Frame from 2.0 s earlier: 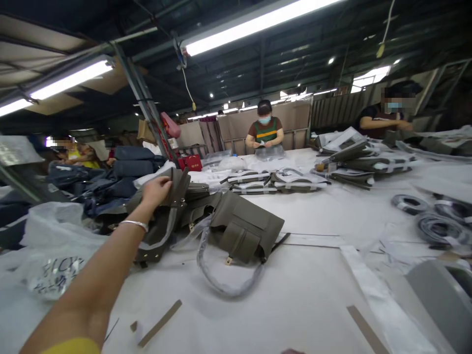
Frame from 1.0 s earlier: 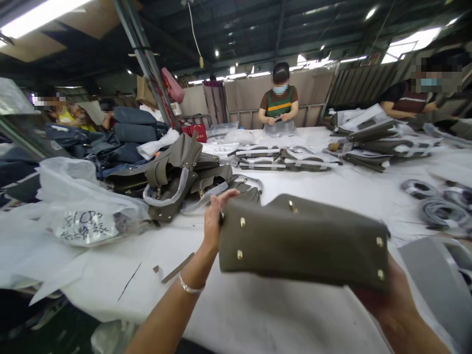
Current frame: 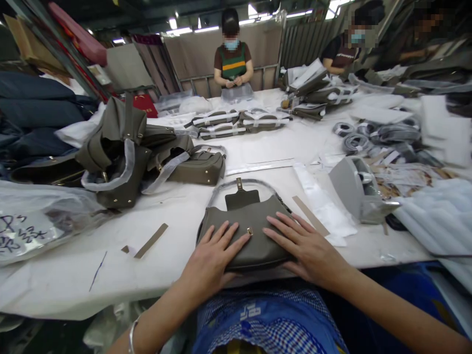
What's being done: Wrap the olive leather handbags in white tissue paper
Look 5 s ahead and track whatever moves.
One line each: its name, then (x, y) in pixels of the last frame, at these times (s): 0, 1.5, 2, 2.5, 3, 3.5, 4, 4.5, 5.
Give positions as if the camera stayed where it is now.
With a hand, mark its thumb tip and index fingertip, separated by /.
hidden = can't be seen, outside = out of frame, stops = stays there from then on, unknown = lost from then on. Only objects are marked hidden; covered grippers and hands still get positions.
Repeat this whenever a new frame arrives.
olive leather handbag with clasp flap: (247, 231) (245, 228) (237, 220) (242, 223) (250, 228) (242, 227) (244, 225) stops
white tissue paper sheet: hidden hidden (158, 204) (155, 203) (190, 191) (239, 230) (244, 224) (247, 228) (248, 223)
left hand: (238, 272)/(249, 236) (248, 264)/(252, 242) (249, 243)/(253, 235) unknown
right hand: (285, 257)/(266, 232) (211, 218)/(212, 219) (162, 200)/(160, 193) (165, 192)/(166, 193) (233, 180)/(216, 180) (257, 234)/(273, 231) (241, 238)/(233, 218) (243, 241)/(235, 219) (243, 245)/(234, 221)

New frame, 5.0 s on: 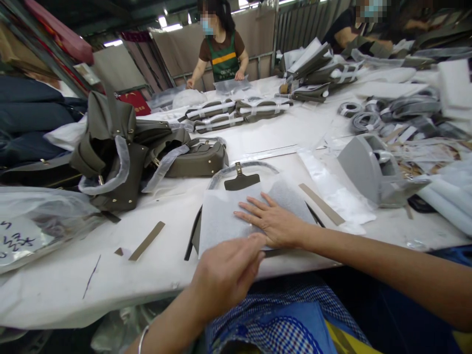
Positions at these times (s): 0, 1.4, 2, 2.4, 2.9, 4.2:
olive leather handbag with clasp flap: (249, 218) (248, 218) (248, 215) (247, 217) (247, 206) (243, 203)
left hand: (256, 257)/(266, 241) (246, 229)/(246, 208) (244, 237)/(245, 213) (240, 238)/(243, 213) (235, 206)/(230, 194) (225, 205)/(224, 200)
right hand: (247, 240)/(235, 215) (260, 228)/(250, 230) (260, 244)/(244, 216) (262, 241)/(245, 215) (261, 200)/(258, 188) (259, 197)/(260, 195)

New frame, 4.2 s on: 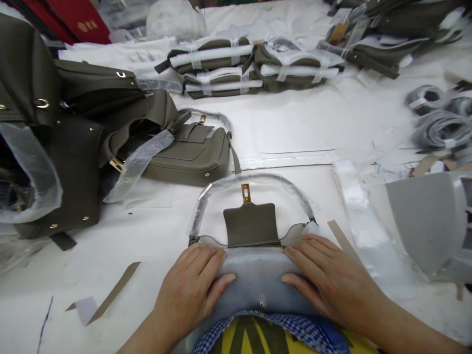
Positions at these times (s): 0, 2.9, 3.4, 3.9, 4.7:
olive leather handbag with clasp flap: (258, 275) (253, 234) (255, 253) (254, 275) (255, 307)
white tissue paper sheet: (258, 280) (259, 245) (252, 264) (255, 280) (257, 298)
right hand: (285, 273)/(283, 255) (262, 259)/(274, 235) (271, 288)/(272, 248) (263, 265)/(277, 249) (252, 286)/(236, 276)

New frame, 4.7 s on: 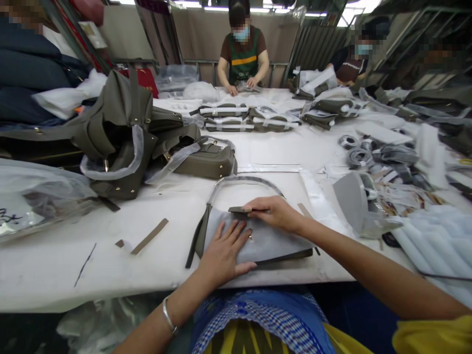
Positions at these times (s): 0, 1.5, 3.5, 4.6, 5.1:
right hand: (249, 214)/(240, 209) (251, 234)/(248, 244) (251, 241)/(250, 239) (388, 238)/(380, 231) outside

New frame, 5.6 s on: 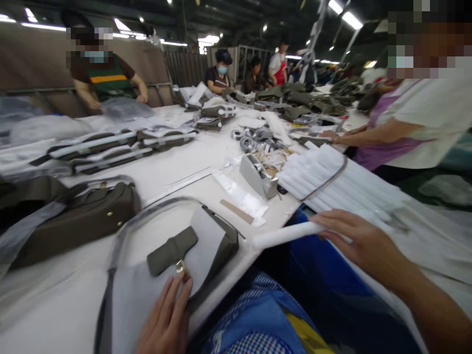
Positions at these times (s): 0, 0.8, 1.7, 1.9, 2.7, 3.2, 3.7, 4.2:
olive leather handbag with clasp flap: (176, 267) (175, 272) (172, 270) (176, 269) (177, 267) (170, 265) stops
white foam roll: (289, 234) (220, 279) hidden hidden hidden hidden hidden hidden
brown cardboard strip: (237, 211) (237, 211) (237, 211) (237, 211) (237, 211) (237, 211) (232, 215) (235, 181)
left hand: (178, 310)/(189, 285) (186, 326)/(187, 280) (176, 315)/(190, 284) (181, 305)/(192, 281) (205, 283)/(211, 259) (189, 280)/(202, 255) stops
right hand: (323, 233)/(312, 222) (201, 313)/(191, 306) (228, 258)/(213, 259) (226, 258)/(210, 260) (229, 256)/(214, 258) (236, 215)/(231, 206) (234, 213)/(237, 211) (242, 208)/(234, 198)

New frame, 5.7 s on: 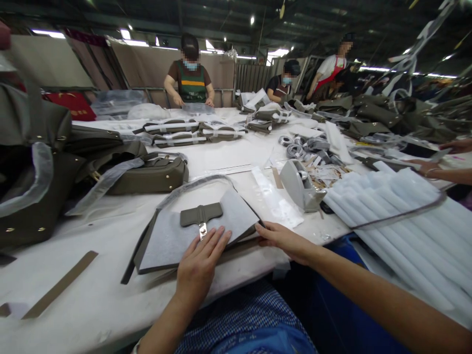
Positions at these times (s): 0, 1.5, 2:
clear plastic strip: (279, 264) (242, 289) (242, 289)

